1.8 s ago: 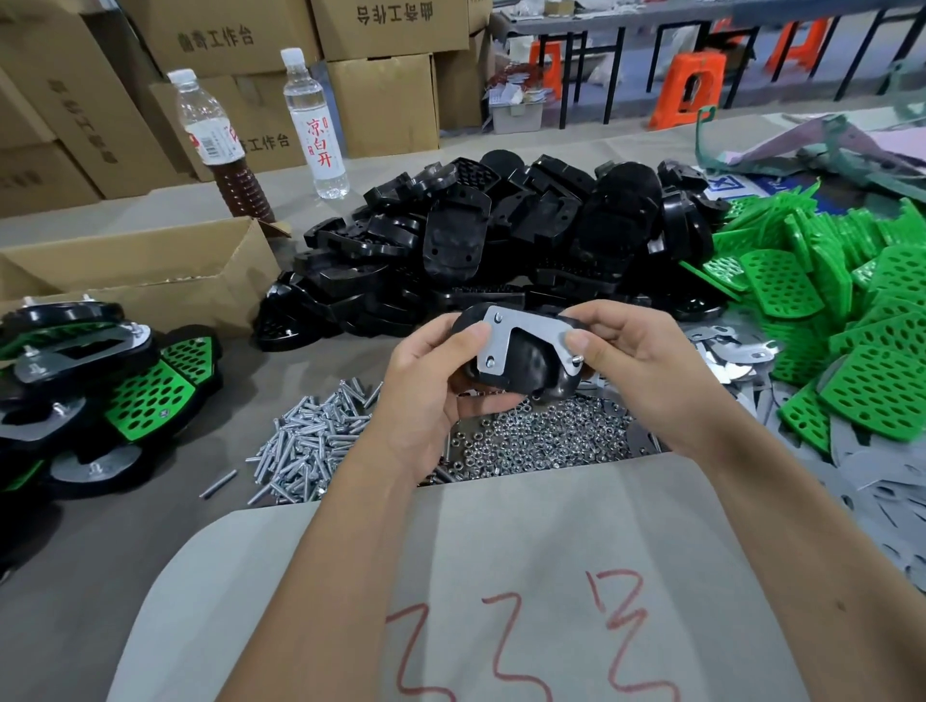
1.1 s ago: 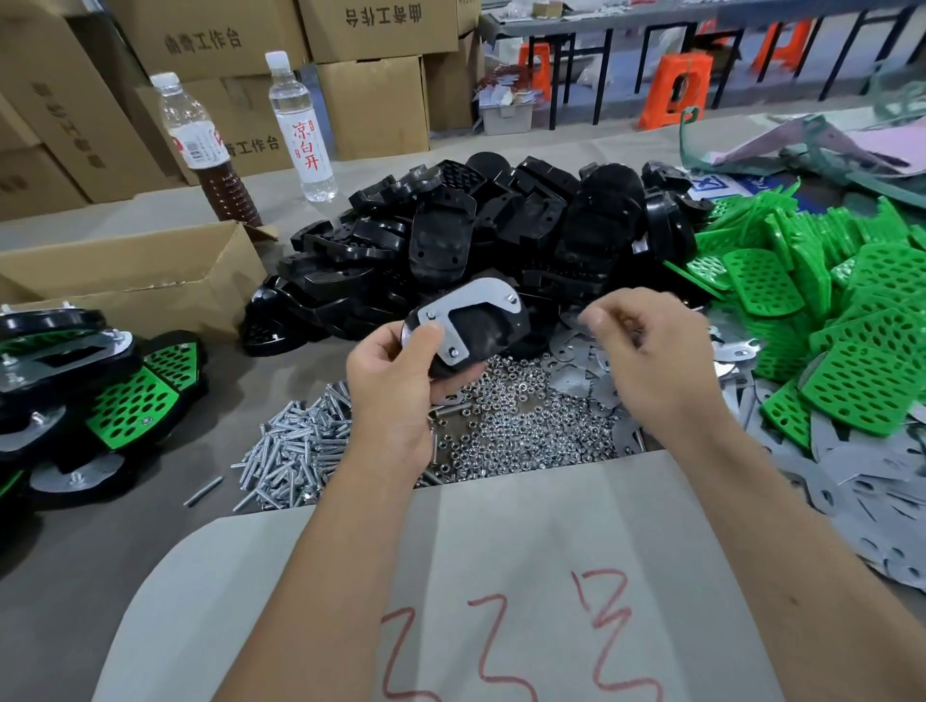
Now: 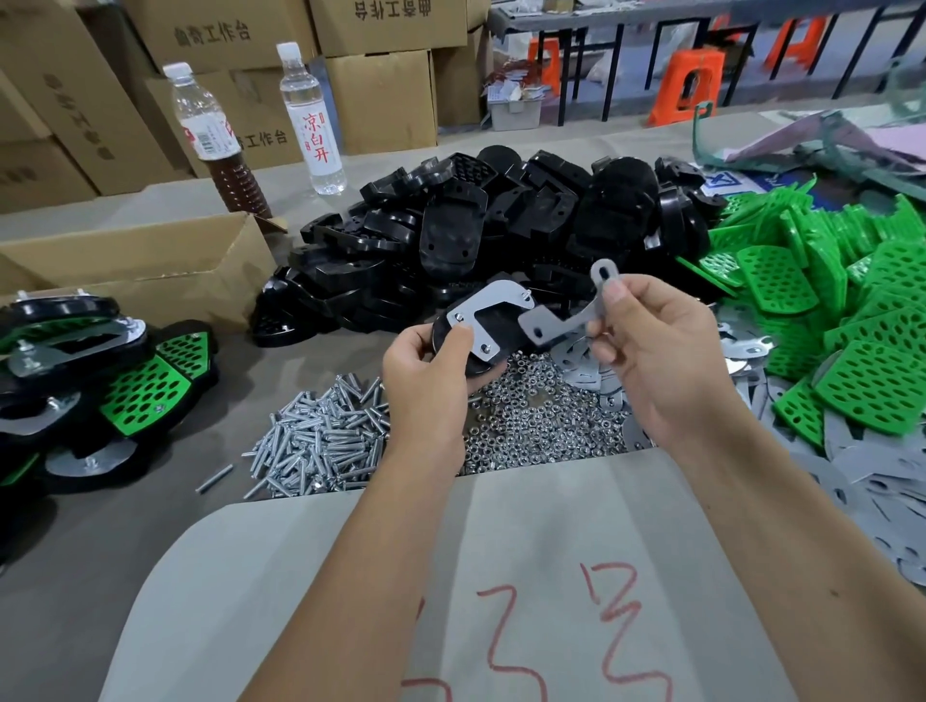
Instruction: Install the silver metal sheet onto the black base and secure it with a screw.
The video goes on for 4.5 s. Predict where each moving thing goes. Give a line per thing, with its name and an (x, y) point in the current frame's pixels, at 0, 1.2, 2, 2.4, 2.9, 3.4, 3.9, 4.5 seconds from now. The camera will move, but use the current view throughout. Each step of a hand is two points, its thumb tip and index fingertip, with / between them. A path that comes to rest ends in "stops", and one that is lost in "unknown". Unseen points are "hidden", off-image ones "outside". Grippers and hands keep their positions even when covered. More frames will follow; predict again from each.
black plastic base: (489, 327) (502, 330) (517, 333) (516, 332) (461, 299) (480, 299) (507, 306) (515, 315)
silver metal sheet: (480, 301) (492, 306) (507, 307) (506, 306) (448, 277) (468, 276) (494, 288) (500, 295)
silver metal sheet: (573, 316) (529, 340) (537, 343) (539, 338) (487, 304) (507, 306) (539, 302) (546, 307)
left hand: (463, 334)/(466, 342) (474, 335)/(478, 342) (482, 328)/(501, 329) (496, 346)/(497, 329) (454, 319)/(434, 302) (470, 319)/(453, 302) (503, 336)/(479, 335) (503, 343)/(482, 344)
right hand: (603, 285)/(595, 299) (553, 322)/(565, 323) (556, 320)/(547, 309) (558, 311)/(556, 311) (508, 415)/(530, 410) (522, 358)/(516, 347) (507, 352)/(511, 344) (504, 355)/(508, 344)

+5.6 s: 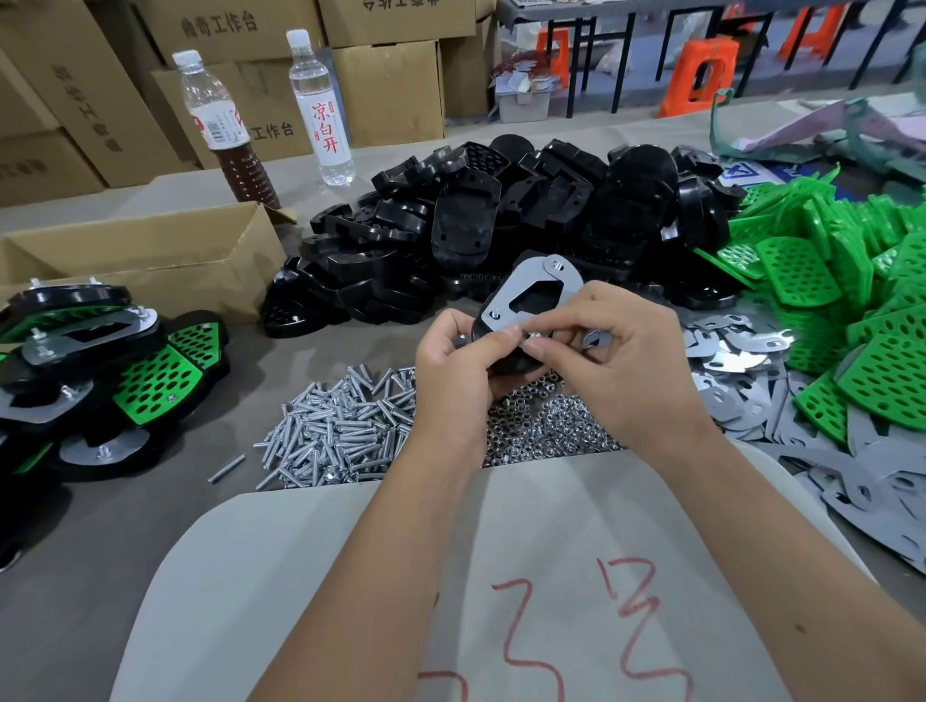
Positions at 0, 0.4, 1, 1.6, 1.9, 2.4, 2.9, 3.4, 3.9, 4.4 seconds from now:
black plastic base: (528, 307) (529, 306) (521, 304) (529, 309) (527, 304) (530, 305) (528, 306) (526, 305) (517, 303) (508, 297)
silver metal sheet: (515, 285) (516, 284) (508, 281) (519, 290) (514, 283) (517, 285) (515, 285) (512, 284) (503, 281) (490, 277)
silver metal sheet: (560, 298) (552, 315) (553, 300) (569, 280) (563, 292) (564, 298) (563, 297) (556, 309) (548, 301) (532, 304)
left hand: (515, 335)/(494, 338) (521, 335)/(494, 343) (510, 332)/(493, 337) (515, 334)/(503, 336) (515, 330)/(496, 335) (515, 331)/(496, 339) (515, 331)/(497, 337) (513, 330)/(493, 338) (504, 328)/(490, 337) (498, 324)/(485, 329)
right hand: (528, 344)/(526, 327) (525, 344)/(531, 316) (537, 331)/(525, 325) (539, 337)/(525, 338) (529, 339)/(533, 334) (531, 339)/(533, 338) (530, 341)/(530, 337) (521, 344)/(548, 358) (524, 341)/(533, 340) (546, 322)/(571, 369)

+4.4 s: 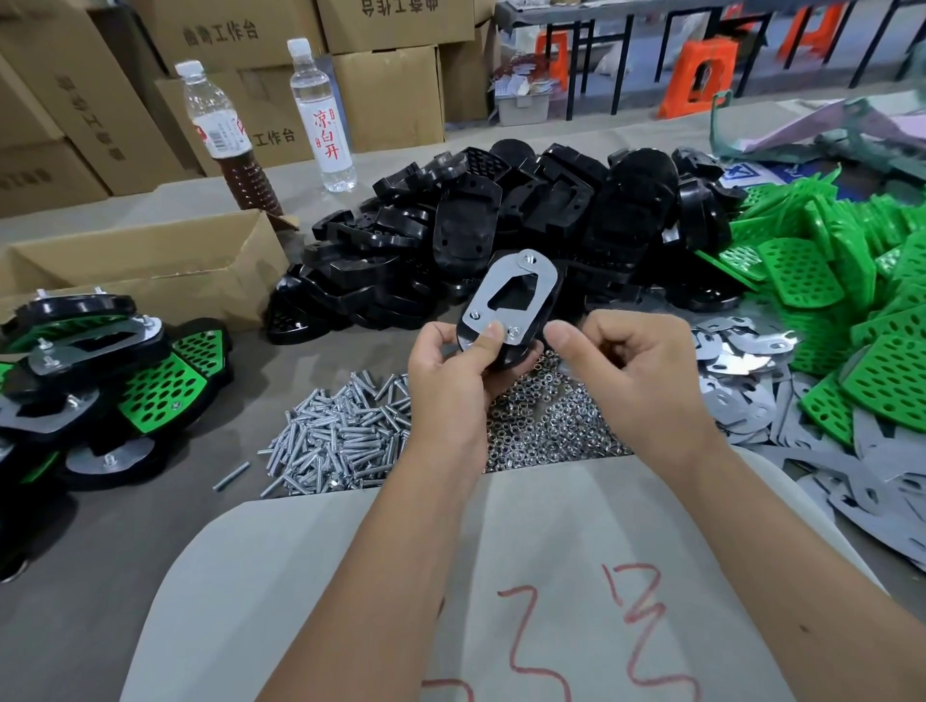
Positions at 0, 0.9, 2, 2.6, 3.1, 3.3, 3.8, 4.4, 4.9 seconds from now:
black plastic base: (509, 302) (529, 310) (532, 311) (531, 310) (536, 307) (529, 307) (529, 309) (536, 319) (543, 325)
silver metal sheet: (492, 282) (515, 290) (519, 291) (518, 288) (522, 287) (515, 287) (516, 288) (527, 294) (533, 301)
silver metal sheet: (534, 308) (564, 300) (568, 291) (570, 291) (573, 294) (567, 294) (567, 291) (558, 327) (565, 337)
left hand: (500, 329)/(487, 335) (517, 336)/(504, 335) (513, 333)/(499, 338) (515, 328)/(507, 331) (515, 331)/(510, 329) (510, 331)/(503, 331) (513, 331)/(502, 338) (501, 326)/(513, 322) (558, 349)/(518, 291)
right hand: (548, 327)/(574, 373) (535, 339)/(526, 330) (528, 341)/(536, 337) (535, 343)/(530, 330) (528, 341)/(541, 338) (518, 352)/(521, 333) (542, 336)/(537, 344) (588, 299)/(593, 263) (587, 314)/(582, 282)

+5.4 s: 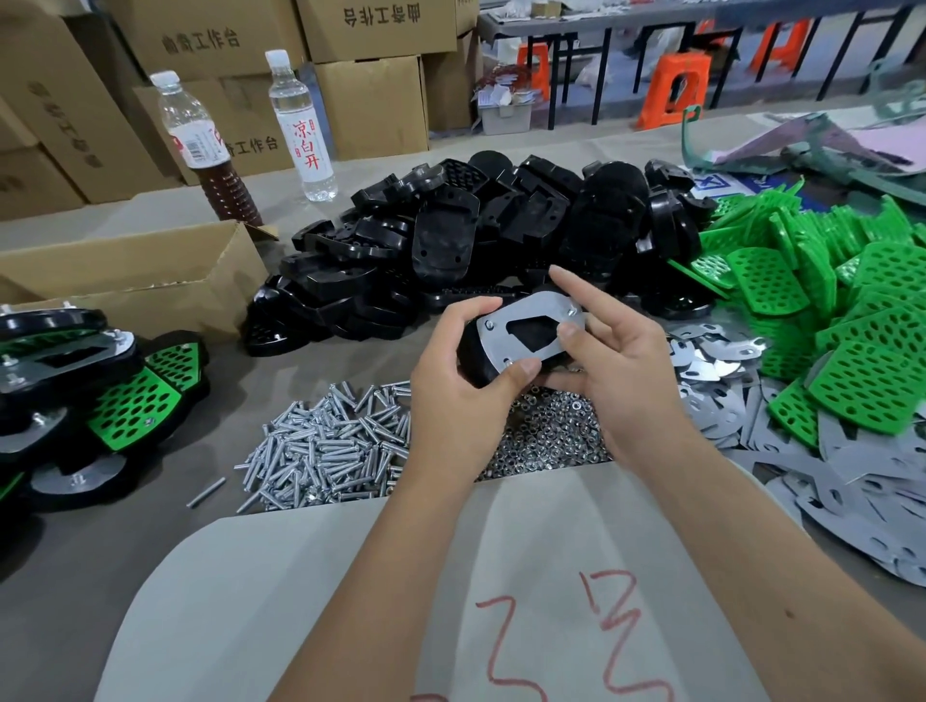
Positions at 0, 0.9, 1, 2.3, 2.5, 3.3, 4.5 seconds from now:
black plastic base: (522, 339) (517, 335) (520, 335) (474, 324) (490, 333) (508, 331) (505, 331)
silver metal sheet: (512, 314) (507, 312) (509, 312) (465, 304) (496, 317) (521, 303) (519, 302)
silver metal sheet: (544, 350) (538, 351) (540, 349) (501, 332) (519, 348) (538, 315) (536, 311)
left hand: (535, 359)/(504, 302) (489, 341)/(495, 336) (489, 342)/(497, 338) (463, 341)/(452, 337) (498, 344)/(480, 338) (511, 351)/(498, 337) (510, 348)/(495, 337)
right hand: (561, 327)/(554, 273) (557, 324)/(537, 304) (561, 326)/(540, 309) (520, 367)/(530, 375) (536, 332)/(528, 318) (523, 333)/(527, 318) (528, 328)/(528, 339)

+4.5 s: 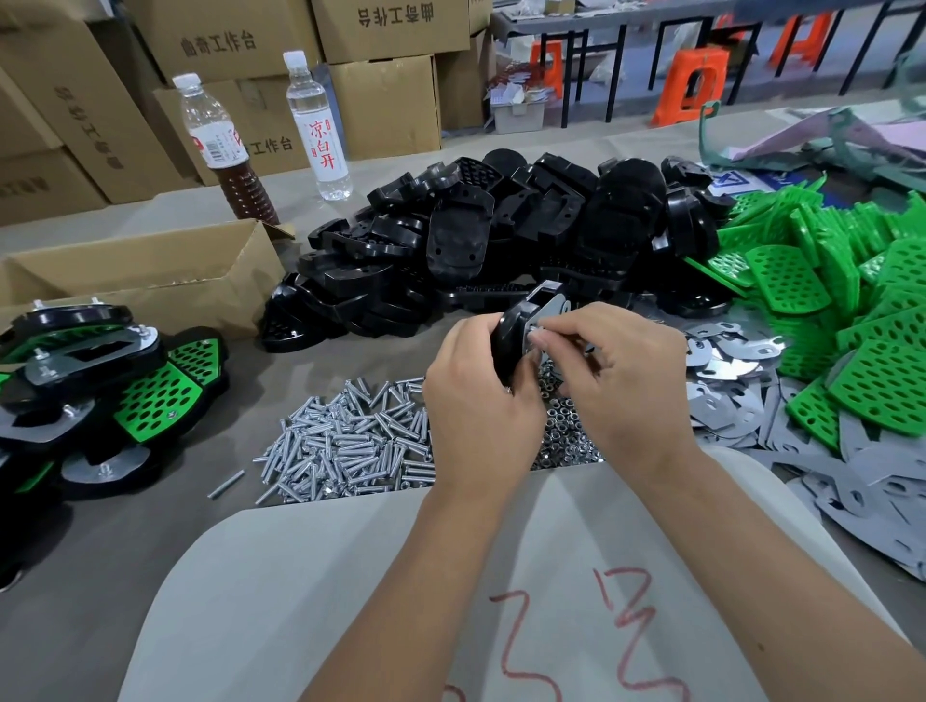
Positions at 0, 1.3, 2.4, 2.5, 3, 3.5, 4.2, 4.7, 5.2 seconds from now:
black plastic base: (519, 329) (523, 328) (517, 333) (520, 333) (522, 333) (521, 332) (518, 333) (519, 334) (543, 332)
left hand: (525, 345)/(510, 334) (525, 343)/(510, 333) (526, 346)/(512, 336) (524, 348)/(514, 335) (525, 352)/(514, 336) (526, 345)/(516, 335) (523, 345)/(513, 335) (527, 340)/(515, 337) (552, 346)/(532, 327)
right hand: (543, 325)/(543, 336) (546, 331)/(553, 349) (547, 325)/(548, 343) (549, 320)/(552, 349) (548, 319)/(559, 353) (547, 321)/(557, 353) (544, 326)/(555, 358) (548, 327)/(547, 344) (570, 305)/(578, 347)

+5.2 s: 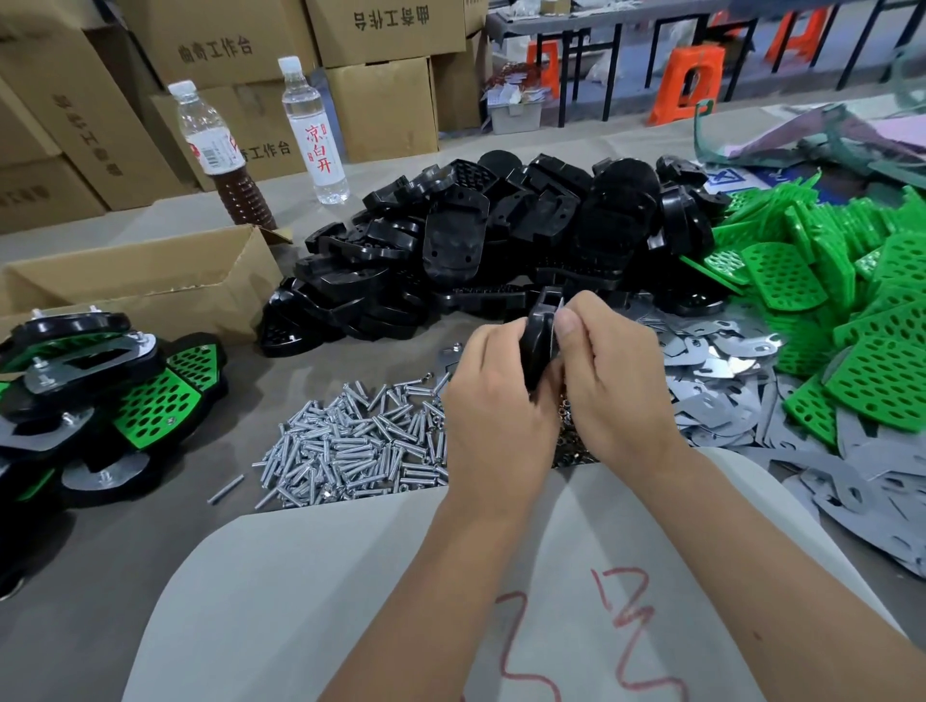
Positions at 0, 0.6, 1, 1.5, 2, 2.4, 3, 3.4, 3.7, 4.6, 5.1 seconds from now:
black plastic base: (538, 333) (542, 329) (462, 321) (481, 343) (532, 367) (537, 370) (542, 375) (545, 381) (548, 382) (544, 376) (543, 376)
silver metal sheet: (547, 297) (549, 293) (446, 305) (468, 309) (513, 367) (521, 376) (526, 390) (539, 399) (543, 400) (530, 389) (530, 390)
silver metal sheet: hidden hidden (487, 316) (508, 348) (552, 362) (559, 370) (561, 386) (565, 401) (567, 402) (564, 381) (563, 383)
small steel nut: hidden hidden (485, 352) (498, 382) hidden hidden hidden hidden hidden hidden hidden
small steel nut: hidden hidden (444, 348) (489, 372) (540, 399) (544, 403) (545, 411) (555, 418) (559, 418) (549, 413) (550, 415)
small steel nut: hidden hidden hidden hidden (547, 315) (549, 315) (529, 325) (526, 326) (526, 328) (513, 335) (516, 335)
left hand: (547, 347)/(528, 329) (539, 351)/(528, 329) (478, 351)/(435, 333) (471, 315)/(477, 300) (515, 348)/(508, 310) (521, 347)/(513, 321) (525, 354)/(517, 324) (533, 341)/(521, 338) (534, 340)/(524, 339) (525, 352)/(513, 336) (526, 351)/(512, 333)
right hand: (565, 306)/(574, 348) (571, 305)/(583, 357) (518, 391)/(544, 387) (551, 323)/(549, 315) (545, 321)/(545, 307) (547, 322)/(547, 308) (537, 330)/(532, 319) (533, 333)/(528, 326) (531, 332)/(530, 321) (556, 310)/(559, 369) (548, 314)/(556, 357)

